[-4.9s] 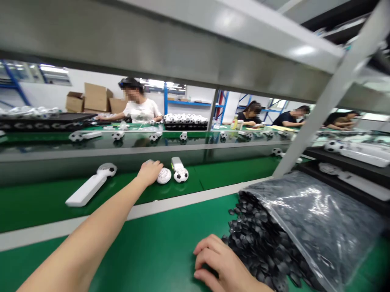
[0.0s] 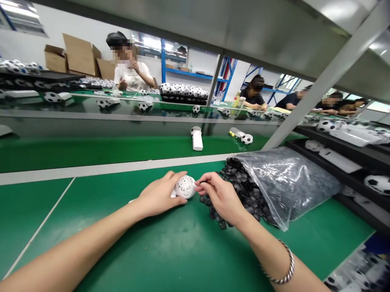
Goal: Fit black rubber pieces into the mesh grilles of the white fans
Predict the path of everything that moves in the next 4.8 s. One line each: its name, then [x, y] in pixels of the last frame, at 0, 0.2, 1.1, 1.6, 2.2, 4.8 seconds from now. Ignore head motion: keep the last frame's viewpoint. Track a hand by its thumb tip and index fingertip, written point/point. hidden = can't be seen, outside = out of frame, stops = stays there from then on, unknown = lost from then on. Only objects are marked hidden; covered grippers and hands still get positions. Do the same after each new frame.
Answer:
white soccer-ball handheld fan: [183, 188] [182, 186] [182, 185] [172, 180] [177, 182] hidden
black rubber piece: [196, 186] [197, 181] [186, 193] hidden hidden hidden
black rubber piece: hidden hidden hidden [201, 193] [198, 185] hidden
left hand: [186, 199]/[187, 173] [185, 197]/[186, 172] [187, 195]/[188, 175] [164, 184]/[185, 172] [168, 188]/[189, 173] unknown
right hand: [204, 184]/[199, 184] [202, 184]/[201, 184] [189, 194]/[189, 179] [201, 194]/[201, 194] [202, 186]/[198, 185] [196, 187]/[196, 184]

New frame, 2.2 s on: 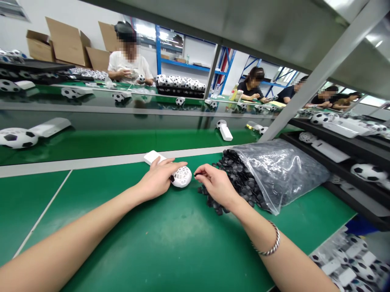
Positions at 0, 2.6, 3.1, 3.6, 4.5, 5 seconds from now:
white soccer-ball handheld fan: [174, 173] hidden [182, 173] [183, 173] [182, 170] [185, 174]
black rubber piece: hidden hidden hidden hidden [198, 192] [190, 178]
right hand: [199, 176]/[195, 175] [193, 177]/[193, 174] [189, 188]/[182, 191] [185, 187]/[190, 186] [203, 190]/[199, 190] [193, 179]/[189, 178]

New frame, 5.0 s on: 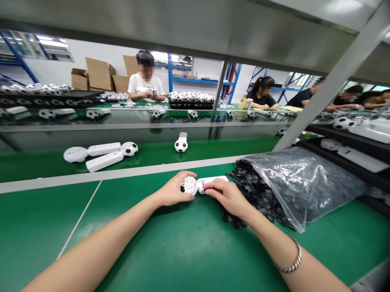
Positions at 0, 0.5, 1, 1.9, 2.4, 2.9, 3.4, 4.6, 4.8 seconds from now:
white soccer-ball handheld fan: [199, 185] [199, 185] [198, 185] [197, 184] [195, 183] [117, 140] [153, 149] stops
white soccer-ball handheld fan: [90, 152] [90, 152] [90, 152] [90, 152] [90, 152] [90, 152] [177, 139] [187, 194] [186, 191]
black rubber piece: [204, 189] [200, 191] [200, 191] [193, 191] hidden hidden hidden hidden hidden
left hand: [193, 196]/[196, 177] [193, 196]/[196, 177] [193, 196]/[196, 177] [194, 196]/[196, 178] [192, 193]/[197, 176] [125, 146]/[113, 141] [165, 151]/[165, 144] [196, 203]/[190, 181] [197, 199]/[188, 176]
right hand: [207, 190]/[203, 189] [204, 190]/[198, 188] [203, 190]/[199, 189] [196, 192]/[197, 193] [201, 187]/[204, 187] [221, 188]/[219, 183] [223, 187]/[220, 182] [221, 179]/[215, 178] [212, 183]/[208, 183]

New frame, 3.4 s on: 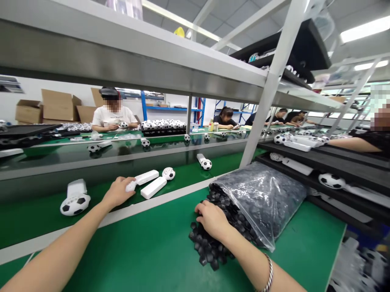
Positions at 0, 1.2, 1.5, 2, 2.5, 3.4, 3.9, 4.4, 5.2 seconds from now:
white soccer-ball handheld fan: [140, 180] [154, 243] [156, 238] [157, 237] [159, 236] [135, 257] [135, 257] [135, 257] [156, 236]
left hand: [134, 189]/[136, 180] [170, 251]/[164, 221] [171, 244]/[161, 215] [172, 250]/[165, 218] [172, 245]/[166, 220] unknown
right hand: [200, 218]/[197, 213] [196, 210]/[190, 210] [187, 218]/[182, 219] [172, 241]/[161, 248] [169, 242]/[165, 219] [176, 240]/[174, 231] [183, 227]/[182, 230] [185, 220]/[180, 220] [173, 250]/[172, 246]

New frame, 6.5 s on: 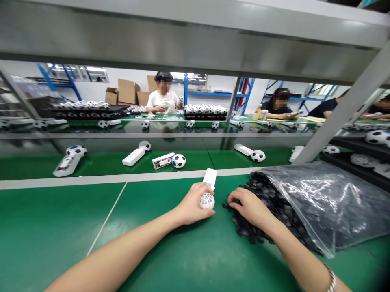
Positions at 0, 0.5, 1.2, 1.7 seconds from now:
black rubber piece: [226, 205] [216, 202] [213, 209] [211, 208]
right hand: [232, 201]/[229, 205] [218, 204]/[216, 202] [217, 210]/[215, 210] [213, 208]/[215, 207]

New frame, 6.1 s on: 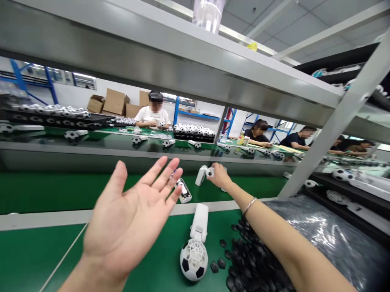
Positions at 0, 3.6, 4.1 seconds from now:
white soccer-ball handheld fan: [196, 243] [196, 251] [201, 257]
white soccer-ball handheld fan: [205, 174] [276, 191] [276, 191]
left hand: [130, 159]/[163, 156] [191, 261]/[187, 239] [200, 287]/[196, 248]
right hand: [210, 175]/[213, 165] [204, 265]/[203, 260] [201, 278]/[197, 280]

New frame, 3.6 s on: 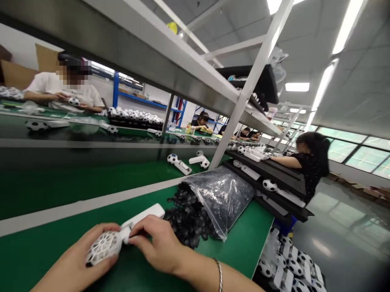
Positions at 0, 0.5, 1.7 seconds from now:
left hand: [116, 248]/[115, 230] [122, 266]/[122, 233] [120, 266]/[125, 234]
right hand: [127, 243]/[127, 240] [122, 257]/[116, 261] [123, 249]/[129, 248]

